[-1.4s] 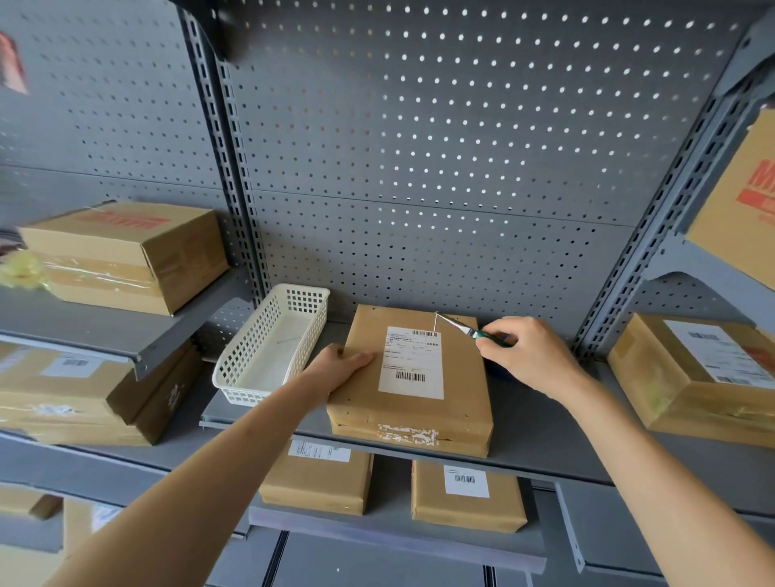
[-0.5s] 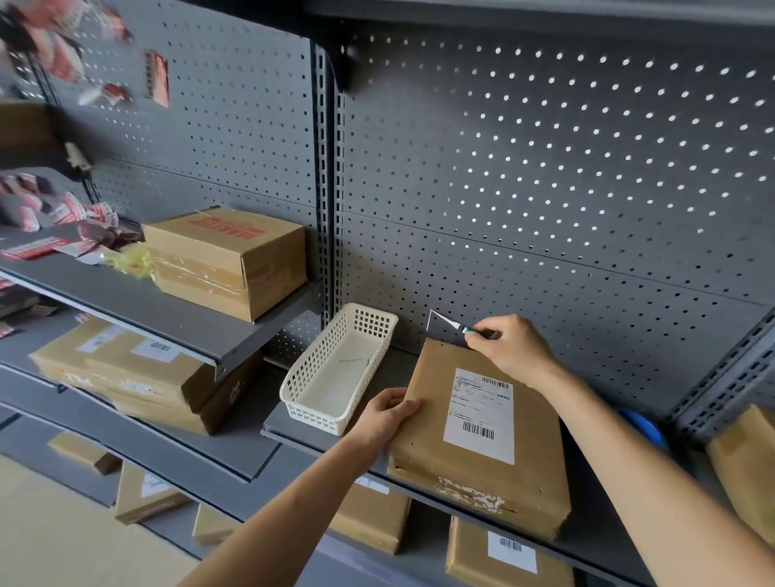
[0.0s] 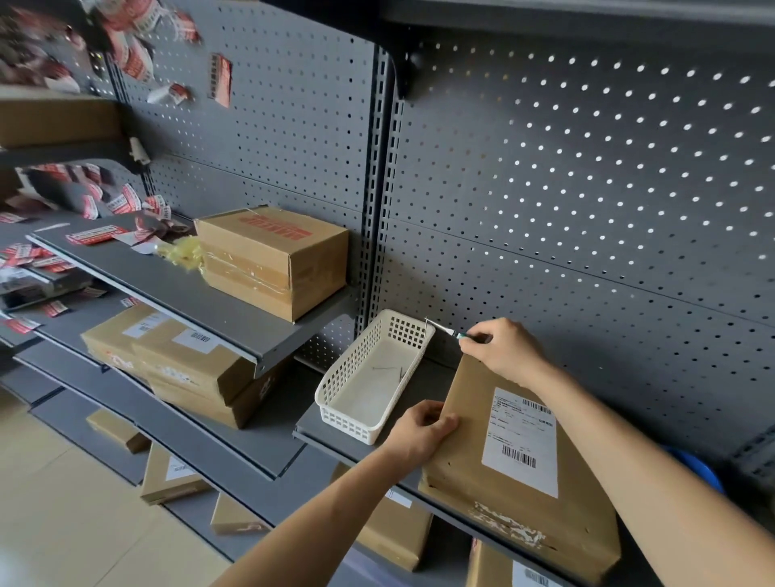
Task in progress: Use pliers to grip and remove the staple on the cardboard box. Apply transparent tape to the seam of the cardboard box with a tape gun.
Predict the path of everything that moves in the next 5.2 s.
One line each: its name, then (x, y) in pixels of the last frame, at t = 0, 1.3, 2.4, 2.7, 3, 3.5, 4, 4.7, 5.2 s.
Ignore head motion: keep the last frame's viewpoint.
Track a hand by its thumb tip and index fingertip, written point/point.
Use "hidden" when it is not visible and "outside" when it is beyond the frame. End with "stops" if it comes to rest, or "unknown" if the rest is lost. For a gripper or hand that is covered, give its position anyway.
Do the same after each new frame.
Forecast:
green-handled pliers: (464, 338) (441, 337) (602, 395) (679, 451) (717, 499) (707, 559) (683, 559) (683, 570) (683, 570)
blue tape gun: (693, 468) (693, 468) (693, 468) (693, 468) (693, 468) (693, 468) (693, 468) (693, 468) (679, 477)
left hand: (459, 410)/(450, 405) (457, 409)/(449, 403) (463, 411)/(449, 396) (466, 404)/(447, 394) (477, 400)/(448, 389) (483, 407)/(447, 388) stops
right hand: (459, 339)/(466, 348) (435, 342)/(443, 346) (585, 389)/(589, 382) (652, 438)/(659, 430) (690, 489)/(697, 481) (681, 549)/(686, 550) (658, 555)/(672, 550) (686, 524)/(703, 508) (628, 484)/(671, 460)

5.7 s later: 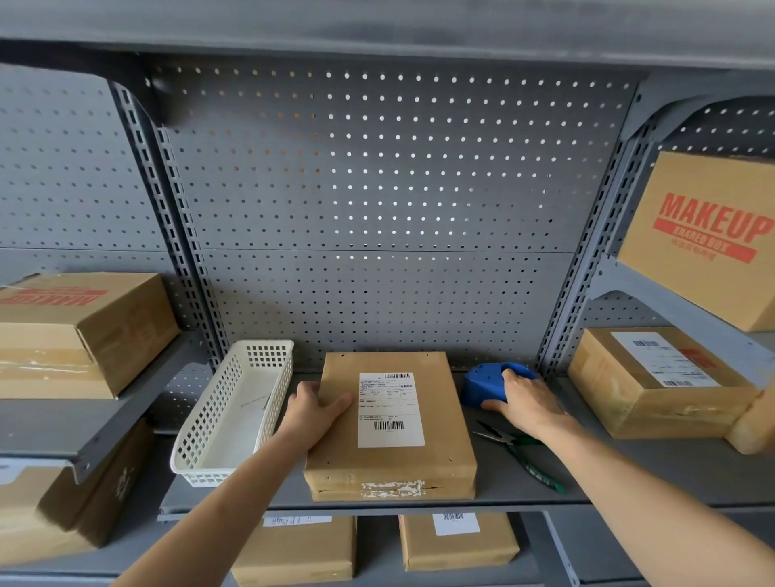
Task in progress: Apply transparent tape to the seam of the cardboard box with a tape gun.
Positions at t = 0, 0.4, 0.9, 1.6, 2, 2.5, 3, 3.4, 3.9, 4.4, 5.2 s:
blue tape gun: (493, 384) (503, 356) (474, 322) (450, 322) (477, 343) (437, 486) outside outside outside outside outside
left hand: (352, 393)/(318, 387) (341, 378)/(326, 369) (385, 340)/(385, 333) (412, 315)/(413, 319) (432, 300)/(430, 308) (455, 318)/(452, 326) (473, 384)/(469, 390) (462, 429)/(463, 435) (450, 432)/(447, 439) (461, 440)/(458, 447) (459, 446)/(455, 450)
right hand: (481, 398)/(508, 374) (491, 376)/(522, 357) (461, 355)/(488, 321) (443, 349)/(471, 316) (455, 363)/(494, 333) (470, 397)/(516, 377) (485, 470)/(534, 484) (469, 525)/(506, 546) (457, 558)/outside (463, 552)/outside (464, 543)/outside

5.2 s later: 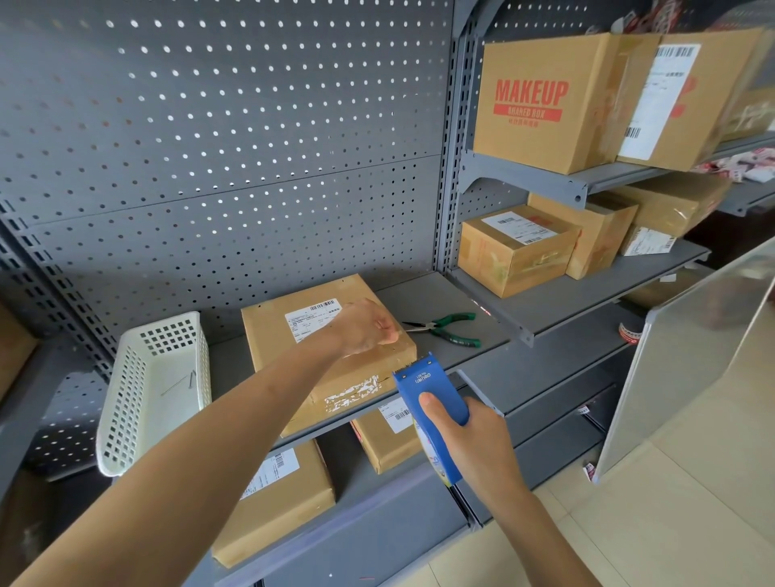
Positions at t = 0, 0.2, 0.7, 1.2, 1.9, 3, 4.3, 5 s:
blue tape gun: (434, 411) (434, 413) (433, 416) (429, 417) (426, 417) (420, 411) (424, 403) (428, 392)
left hand: (397, 336)/(395, 340) (398, 338)/(391, 340) (396, 339)/(392, 341) (392, 341)/(392, 342) (394, 338)/(397, 333) (390, 331)/(389, 331) (400, 341)/(392, 329) (376, 328)/(383, 319)
right hand: (425, 395)/(448, 429) (426, 397)/(448, 433) (424, 398)/(451, 434) (419, 397)/(447, 434) (415, 394)/(435, 429) (405, 385)/(430, 421) (411, 383)/(447, 411) (418, 384)/(451, 410)

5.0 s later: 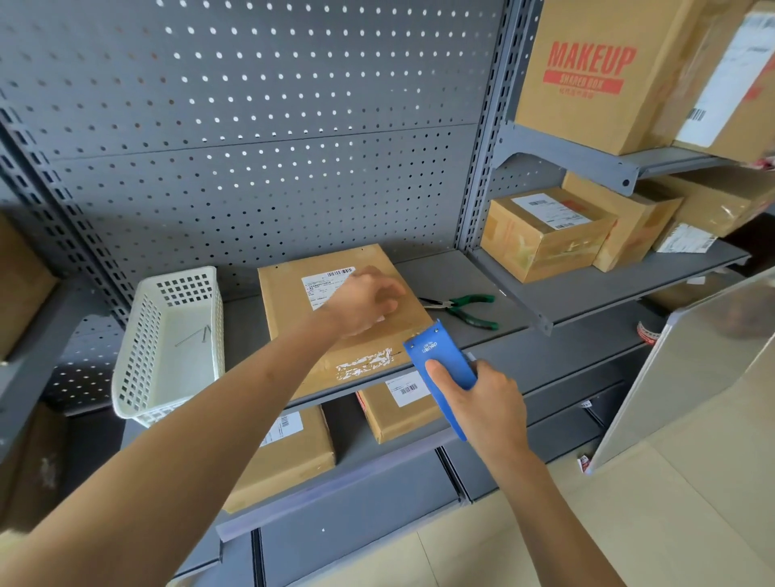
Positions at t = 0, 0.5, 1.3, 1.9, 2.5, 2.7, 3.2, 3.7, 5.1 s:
blue tape gun: (443, 372) (414, 357) (376, 345) (363, 364) (337, 394) (339, 425) (335, 434) (332, 436) (326, 431)
left hand: (395, 301)/(403, 293) (383, 310)/(391, 301) (344, 298)/(337, 301) (324, 315)/(321, 316) (298, 322)/(297, 324) (291, 323)/(288, 324) (298, 331)/(296, 334) (297, 334)/(298, 336) (299, 339)/(298, 333)
right hand: (434, 362)/(464, 392) (405, 369)/(441, 368) (370, 355)/(397, 345) (354, 378)/(387, 369) (328, 403)/(368, 415) (327, 426)/(357, 446) (327, 419)/(343, 452) (324, 419)/(339, 453) (314, 410)/(338, 448)

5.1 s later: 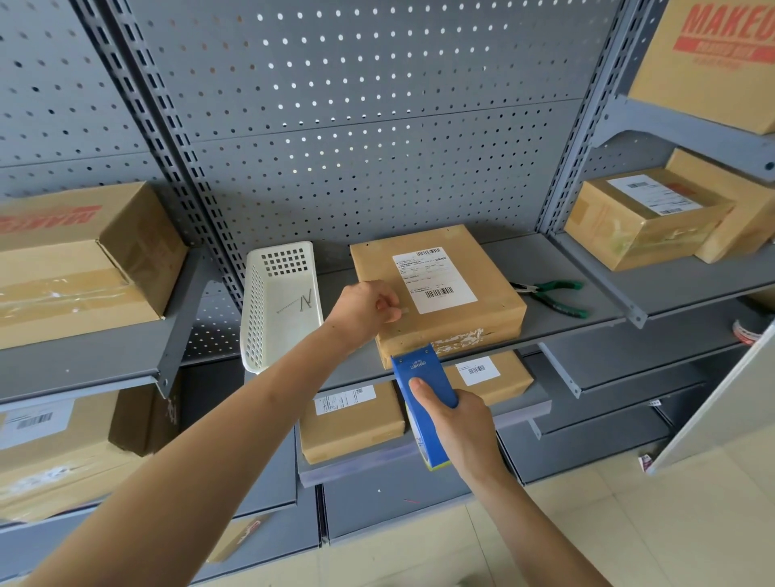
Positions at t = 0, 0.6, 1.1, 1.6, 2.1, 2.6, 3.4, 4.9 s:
blue tape gun: (425, 399) (416, 399) (408, 403) (401, 412) (395, 420) (450, 394) (599, 213) (623, 184)
left hand: (396, 313)/(395, 308) (391, 310)/(403, 310) (407, 312)/(408, 306) (407, 311)/(407, 307) (406, 310)/(408, 307) (401, 306)/(406, 307) (428, 284)/(407, 277) (453, 318)/(410, 283)
right hand: (415, 380)/(435, 416) (409, 372)/(430, 410) (407, 370)/(433, 410) (406, 366)/(438, 408) (411, 372)/(449, 408) (457, 354)/(494, 390) (522, 231)/(558, 247) (484, 210)/(487, 200)

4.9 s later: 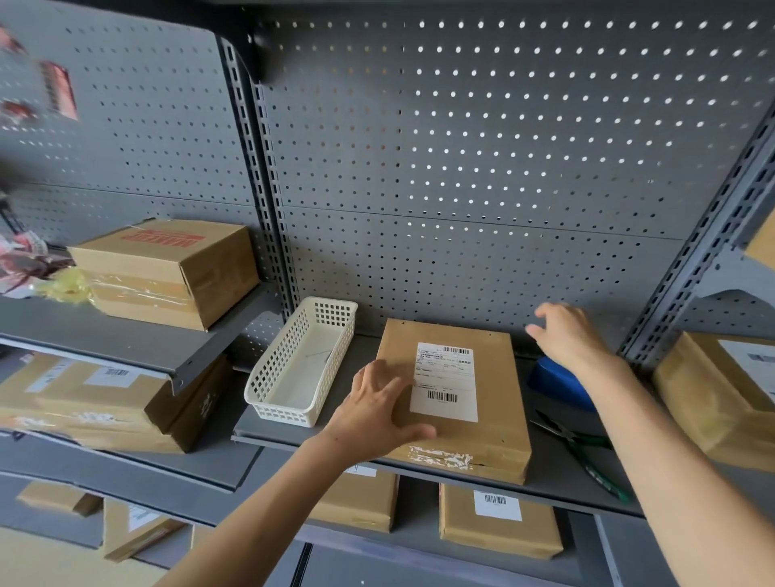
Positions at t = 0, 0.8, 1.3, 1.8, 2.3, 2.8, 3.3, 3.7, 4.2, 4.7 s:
flat cardboard box with white label: (447, 397) (450, 392) (452, 371) (456, 363) (451, 371) (442, 380) (446, 381) (442, 384) stops
left hand: (435, 431)/(414, 376) (427, 432)/(397, 368) (384, 354)/(350, 307) (389, 314)/(391, 337) (399, 327)/(384, 321) (415, 302)/(418, 303) (448, 311)/(453, 307) (454, 327)/(454, 312) (450, 334)/(450, 318) (450, 334)/(449, 317)
right hand: (531, 327)/(541, 318) (447, 318)/(459, 334) (500, 312)/(510, 338) (513, 342)/(520, 370) (515, 349)/(520, 384) (494, 408)/(494, 422) (448, 426)/(446, 439) (437, 422)/(435, 436) (437, 426)/(435, 441) (442, 435)/(443, 453)

